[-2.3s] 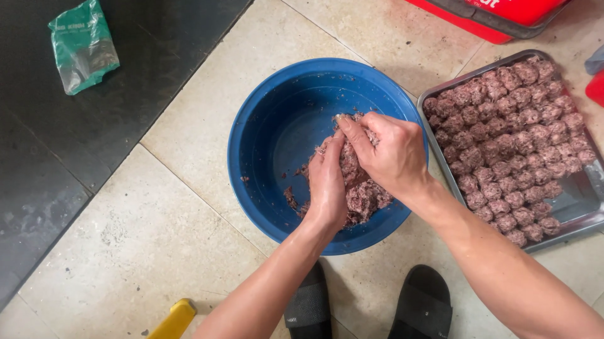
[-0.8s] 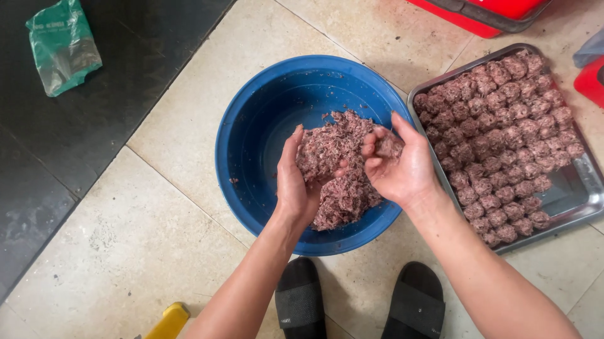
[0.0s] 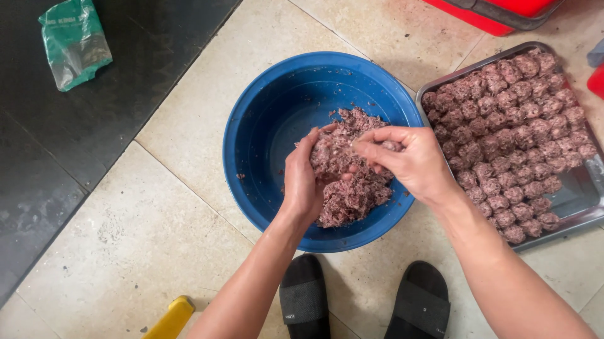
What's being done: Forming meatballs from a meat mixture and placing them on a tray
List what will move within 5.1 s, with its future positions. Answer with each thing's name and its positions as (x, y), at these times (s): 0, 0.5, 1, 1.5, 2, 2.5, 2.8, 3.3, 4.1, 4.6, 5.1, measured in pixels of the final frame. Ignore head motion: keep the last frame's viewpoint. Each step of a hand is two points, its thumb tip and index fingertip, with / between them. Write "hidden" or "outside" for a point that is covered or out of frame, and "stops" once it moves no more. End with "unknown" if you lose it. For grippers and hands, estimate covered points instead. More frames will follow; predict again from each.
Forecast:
handful of minced meat mixture: (330, 154) (333, 158) (327, 155) (319, 155) (315, 156) (313, 156) (312, 156) (313, 157) (316, 156) (323, 156) (332, 159)
raw meatball: (390, 147) (376, 153) (389, 153) (386, 153) (383, 154) (389, 152) (371, 147) (387, 158) (390, 146) (516, 155) (541, 179)
left hand: (317, 131)/(339, 126) (318, 124)/(350, 129) (300, 124)/(339, 128) (290, 122)/(334, 128) (288, 121)/(332, 128) (287, 122)/(329, 128) (285, 123)/(328, 129) (286, 122)/(329, 128) (291, 122)/(333, 127) (301, 121)/(337, 130) (313, 123)/(351, 134)
right hand: (358, 148)/(357, 142) (339, 160)/(343, 144) (392, 131)/(371, 131) (373, 139)/(365, 124) (365, 139)/(363, 126) (382, 116)/(373, 137) (379, 126)/(359, 124) (380, 128)/(389, 150) (397, 128)/(375, 126) (548, 135)/(517, 132) outside/(588, 195)

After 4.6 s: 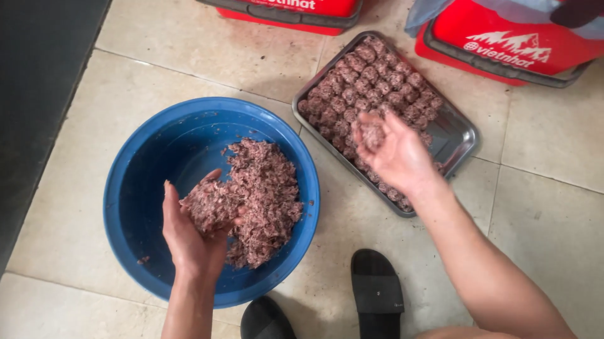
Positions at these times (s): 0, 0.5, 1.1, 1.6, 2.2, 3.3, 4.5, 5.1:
handful of minced meat mixture: (210, 205) (218, 206) (218, 207) (209, 207) (217, 213) (228, 215) (219, 208) (216, 211)
raw meatball: (372, 136) (405, 143) (434, 150) stops
raw meatball: hidden hidden hidden hidden hidden (222, 197) (256, 167) (275, 165)
left hand: (168, 184)/(216, 174) (178, 183)/(228, 174) (179, 181)/(228, 174) (173, 183)/(199, 161) (187, 181)/(235, 173) (204, 175)/(238, 175) (198, 186)/(213, 174) (198, 187)/(224, 178)
right hand: (387, 110)/(365, 116) (452, 128)/(445, 139) (447, 127)/(457, 123) (255, 193)/(241, 185) (192, 240)/(192, 199) (192, 194)/(222, 201) (262, 150)/(248, 151) (275, 142)/(259, 146)

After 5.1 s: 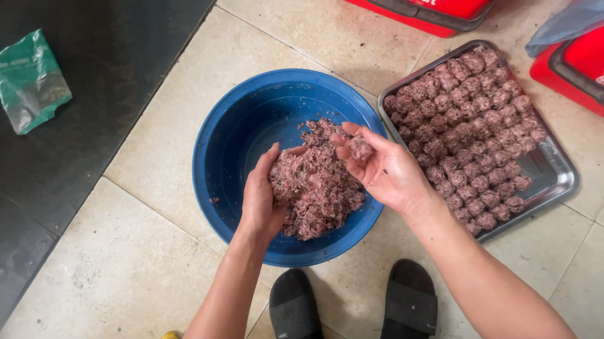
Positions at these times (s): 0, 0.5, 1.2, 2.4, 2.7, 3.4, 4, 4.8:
handful of minced meat mixture: (291, 175) (295, 178) (304, 179) (302, 161) (301, 175) (291, 168) (285, 173) (290, 171)
raw meatball: (360, 148) (486, 160) (537, 195) (530, 198) stops
raw meatball: hidden hidden hidden hidden hidden (354, 156) (362, 148) (394, 162)
left hand: (283, 149)/(304, 148) (287, 146)/(315, 149) (295, 148)/(324, 152) (286, 140)/(288, 136) (286, 134)/(309, 146) (277, 134)/(312, 137) (273, 140)/(308, 143) (281, 142)/(314, 143)
right hand: (363, 127)/(344, 127) (506, 140)/(481, 142) (532, 191)/(537, 185) (285, 157)/(299, 150) (284, 143)/(306, 153) (349, 129)/(345, 139) (364, 128)/(350, 131) (394, 130)/(382, 148)

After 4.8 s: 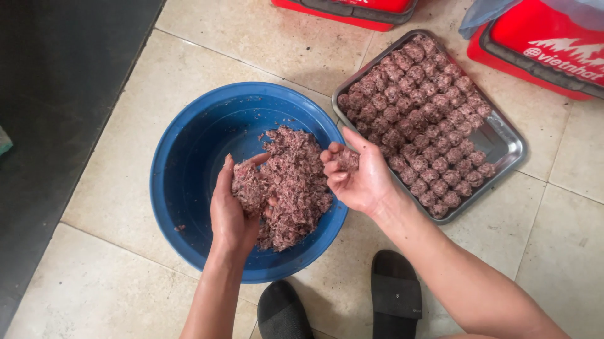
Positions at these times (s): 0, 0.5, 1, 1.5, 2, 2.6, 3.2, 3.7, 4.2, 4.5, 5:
handful of minced meat mixture: (247, 186) (254, 186) (257, 188) (268, 190) (274, 184) (276, 188) (259, 185) stops
raw meatball: (347, 160) (487, 139) (482, 138) (478, 139) stops
raw meatball: hidden hidden hidden hidden hidden hidden (317, 161) (300, 162) (327, 166) (326, 150) (419, 133)
left hand: (232, 159)/(267, 154) (237, 158)/(275, 157) (240, 159)/(277, 159) (256, 163)/(280, 156) (246, 153)/(290, 167) (261, 169)/(276, 192) (243, 155)/(278, 155) (240, 159)/(272, 156) (239, 162)/(272, 160) (239, 162)/(270, 159) (242, 160)/(277, 160)
right hand: (344, 128)/(335, 148) (501, 115)/(480, 128) (480, 135)/(481, 126) (481, 118)/(483, 108) (267, 203)/(264, 169) (251, 176)/(269, 176) (308, 135)/(315, 151) (304, 145)/(285, 143) (311, 127)/(325, 158) (331, 130)/(314, 133) (439, 110)/(414, 115)

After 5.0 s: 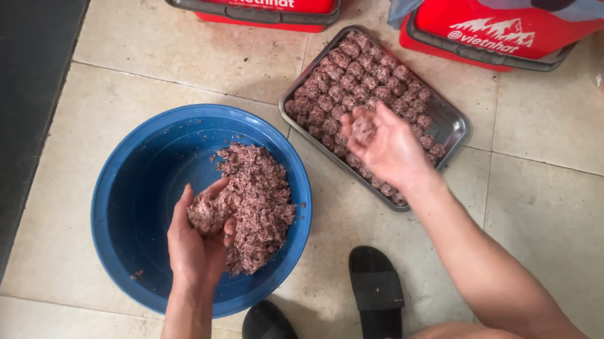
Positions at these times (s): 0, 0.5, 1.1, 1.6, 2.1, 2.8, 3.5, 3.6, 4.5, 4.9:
handful of minced meat mixture: (209, 213) (214, 212) (216, 213) (239, 208) (234, 201) (226, 214) (210, 210) (206, 211) (215, 208) (209, 206)
raw meatball: (363, 129) (401, 130) (434, 130) stops
raw meatball: hidden hidden hidden hidden hidden (227, 197) (272, 172) (268, 173) (233, 181) (263, 165)
left hand: (188, 188)/(227, 181) (195, 187)/(232, 183) (198, 186)/(234, 184) (203, 180)/(256, 172) (207, 190)/(242, 213) (200, 189)/(247, 214) (215, 187)/(224, 192) (212, 187)/(221, 191) (235, 195)/(234, 187) (231, 198)/(231, 190)
right hand: (378, 103)/(356, 111) (455, 105)/(445, 120) (429, 133)/(432, 121) (296, 174)/(288, 162) (203, 202)/(230, 202) (190, 208)/(210, 205) (262, 146)/(269, 168) (259, 148)/(265, 161) (236, 205)/(224, 167) (262, 162)/(252, 156)

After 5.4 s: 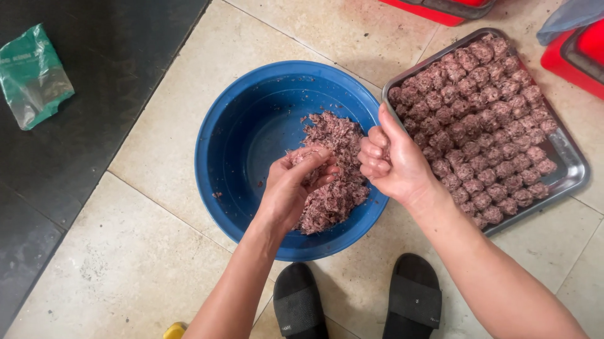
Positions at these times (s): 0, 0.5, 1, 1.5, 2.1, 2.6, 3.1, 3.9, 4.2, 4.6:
handful of minced meat mixture: (308, 161) (308, 164) (308, 166) (321, 169) (319, 174) (333, 166) (364, 152) (337, 148) (341, 151) (383, 144)
raw meatball: (385, 151) (384, 152) (430, 139) (572, 170) (562, 184) (554, 183) stops
left hand: (328, 153)/(328, 151) (326, 151)/(326, 152) (323, 148)/(325, 153) (328, 151)/(332, 155) (319, 149)/(329, 158) (317, 139)/(344, 151) (320, 145)/(338, 143) (335, 162)/(335, 161) (344, 168)/(335, 154) (322, 150)/(325, 145)
right hand: (382, 104)/(386, 145) (389, 118)/(375, 140) (436, 120)/(418, 121) (587, 156)/(567, 151) (560, 180)/(566, 176) (475, 140)/(471, 128) (375, 138)/(348, 133) (334, 172)/(333, 142) (338, 163)/(334, 138) (391, 113)/(370, 134)

